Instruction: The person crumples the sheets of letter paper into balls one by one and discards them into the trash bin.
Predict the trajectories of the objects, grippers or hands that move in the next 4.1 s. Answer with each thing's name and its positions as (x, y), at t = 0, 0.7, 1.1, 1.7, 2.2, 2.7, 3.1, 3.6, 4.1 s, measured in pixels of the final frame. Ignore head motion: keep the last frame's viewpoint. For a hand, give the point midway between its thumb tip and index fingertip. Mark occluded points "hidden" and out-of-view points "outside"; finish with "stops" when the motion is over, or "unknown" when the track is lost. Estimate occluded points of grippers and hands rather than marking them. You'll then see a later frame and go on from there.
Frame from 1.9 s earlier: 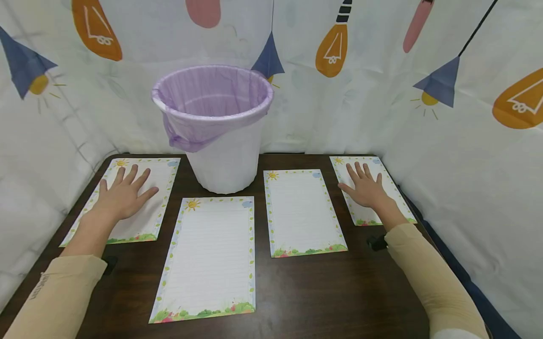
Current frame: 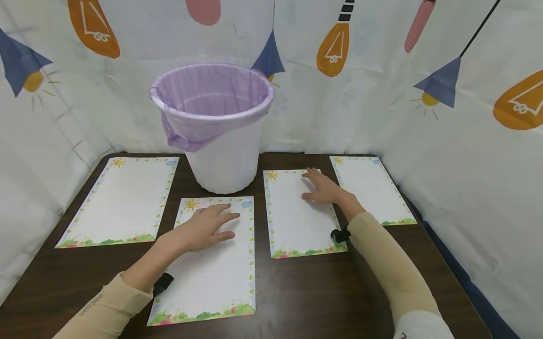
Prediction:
letter paper sheet with floral border: (302, 212) (301, 212) (301, 212) (303, 208) (302, 204) (285, 225) (286, 226) (287, 229) (294, 213)
left hand: (226, 227) (232, 235) (231, 239) (231, 240) (232, 241) (232, 241) (233, 240) (233, 239) (232, 217)
right hand: (294, 186) (301, 186) (305, 187) (308, 183) (309, 181) (316, 174) (308, 186) (312, 192) (328, 188)

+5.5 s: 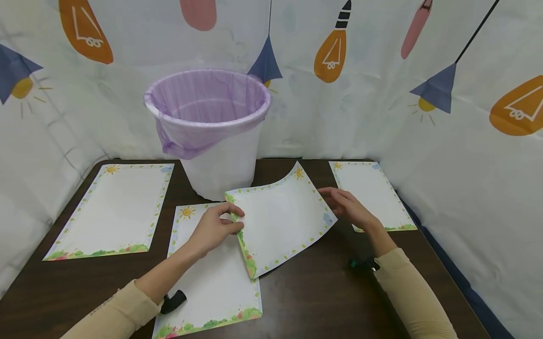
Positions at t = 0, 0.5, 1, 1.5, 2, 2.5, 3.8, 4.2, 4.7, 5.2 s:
letter paper sheet with floral border: (279, 220) (269, 233) (267, 235) (267, 235) (267, 232) (270, 232) (265, 230) (261, 227) stops
left hand: (234, 223) (236, 220) (235, 213) (236, 215) (236, 205) (242, 207) (247, 214) (242, 212) (244, 213) (248, 213)
right hand: (315, 194) (290, 208) (281, 212) (275, 210) (271, 214) (267, 214) (266, 203) (267, 222) (257, 224) (261, 221)

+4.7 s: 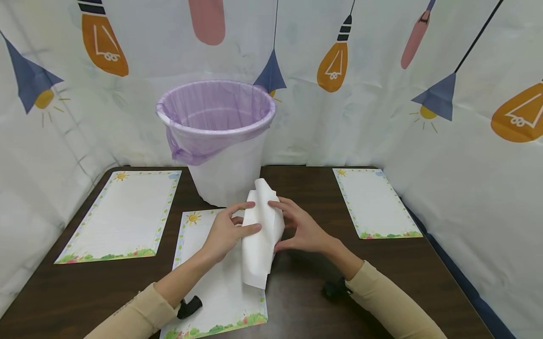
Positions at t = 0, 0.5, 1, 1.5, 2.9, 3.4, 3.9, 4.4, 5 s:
letter paper sheet with floral border: (262, 232) (265, 232) (275, 225) (271, 222) (265, 212) (270, 203) (264, 211) stops
left hand: (250, 217) (253, 217) (257, 223) (258, 227) (249, 220) (247, 208) stops
right hand: (262, 228) (266, 225) (276, 214) (270, 218) (264, 219) (270, 216) (262, 225) (267, 217) (265, 220)

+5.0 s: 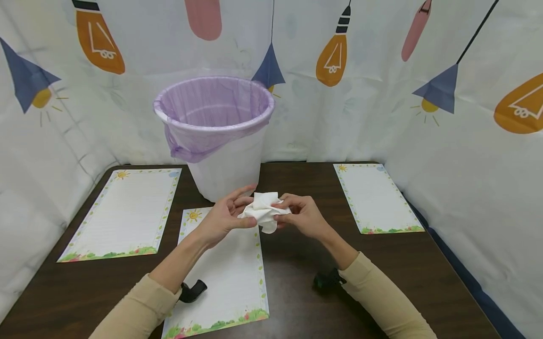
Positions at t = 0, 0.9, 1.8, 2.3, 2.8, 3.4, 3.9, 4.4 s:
right hand: (265, 217) (258, 215) (256, 225) (256, 226) (260, 222) (261, 220) (259, 225) (260, 219)

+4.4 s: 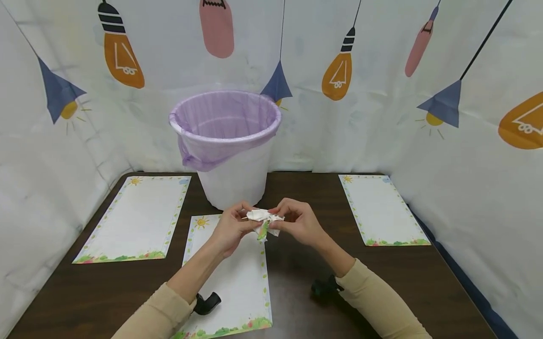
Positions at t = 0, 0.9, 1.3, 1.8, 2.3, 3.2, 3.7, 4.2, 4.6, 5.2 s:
letter paper sheet with floral border: (264, 222) (262, 218) (266, 217) (273, 212) (267, 215) (268, 208) (270, 206) (274, 208) (276, 210) (281, 208)
left hand: (251, 221) (254, 220) (256, 219) (263, 212) (262, 212) (260, 210) (262, 206) (263, 206) (267, 207) (270, 211)
right hand: (265, 227) (264, 227) (266, 223) (272, 218) (267, 221) (265, 214) (266, 213) (269, 215) (272, 214) (280, 210)

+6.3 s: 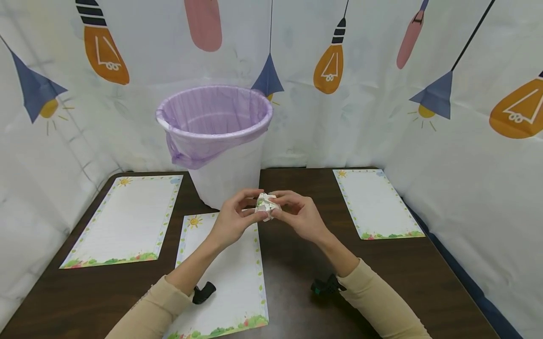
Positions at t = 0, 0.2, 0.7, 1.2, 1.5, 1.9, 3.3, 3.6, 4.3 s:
letter paper sheet with floral border: (267, 205) (266, 205) (263, 204) (265, 199) (265, 199) (267, 204) (289, 160) (286, 137) (253, 100)
left hand: (257, 205) (255, 206) (252, 203) (253, 200) (255, 201) (256, 204) (157, 137) (143, 124) (147, 113)
right hand: (262, 210) (262, 204) (256, 205) (258, 202) (259, 202) (258, 204) (281, 159) (279, 137) (242, 96)

